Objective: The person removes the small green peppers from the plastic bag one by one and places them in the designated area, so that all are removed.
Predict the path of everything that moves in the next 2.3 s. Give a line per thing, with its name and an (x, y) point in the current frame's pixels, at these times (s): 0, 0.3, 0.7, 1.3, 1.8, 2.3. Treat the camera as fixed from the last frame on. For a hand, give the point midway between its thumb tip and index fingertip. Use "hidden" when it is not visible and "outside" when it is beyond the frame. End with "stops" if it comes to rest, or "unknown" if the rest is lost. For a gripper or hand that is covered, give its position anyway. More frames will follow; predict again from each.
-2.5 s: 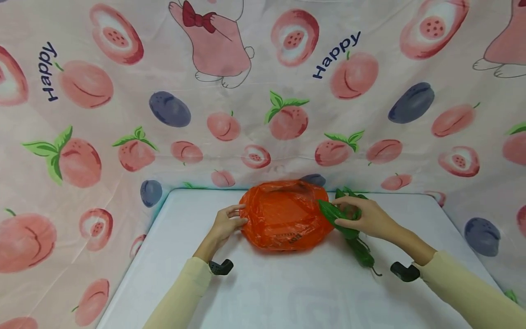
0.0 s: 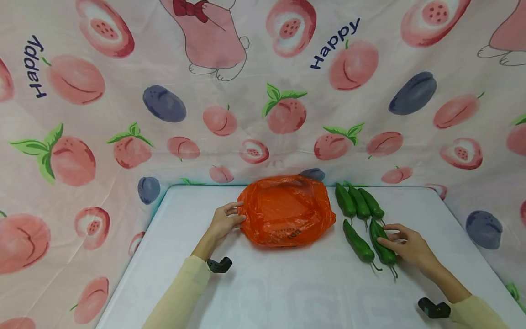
left hand: (247, 209) (247, 210) (248, 209) (241, 209) (226, 214) (217, 219)

